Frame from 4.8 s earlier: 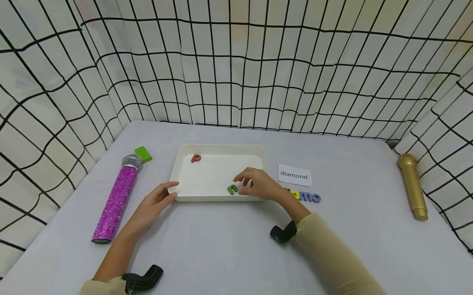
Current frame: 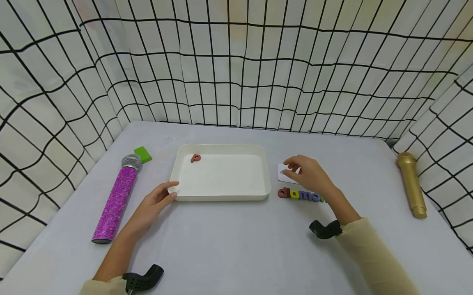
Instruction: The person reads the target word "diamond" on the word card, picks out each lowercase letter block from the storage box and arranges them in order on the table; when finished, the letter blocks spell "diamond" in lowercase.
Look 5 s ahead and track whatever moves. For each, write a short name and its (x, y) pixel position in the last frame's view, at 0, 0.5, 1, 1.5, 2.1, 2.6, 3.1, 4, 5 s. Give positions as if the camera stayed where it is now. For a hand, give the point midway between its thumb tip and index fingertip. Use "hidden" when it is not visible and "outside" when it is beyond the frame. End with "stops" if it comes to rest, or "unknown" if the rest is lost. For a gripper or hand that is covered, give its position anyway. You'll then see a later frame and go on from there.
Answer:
red letter d block: (196, 158) (196, 158) (196, 158) (195, 159) (198, 163) (207, 170) (207, 174) (230, 174) (327, 189)
right hand: (274, 169) (228, 165) (197, 167) (185, 163) (185, 164) (195, 174) (196, 175) (220, 177) (315, 190)

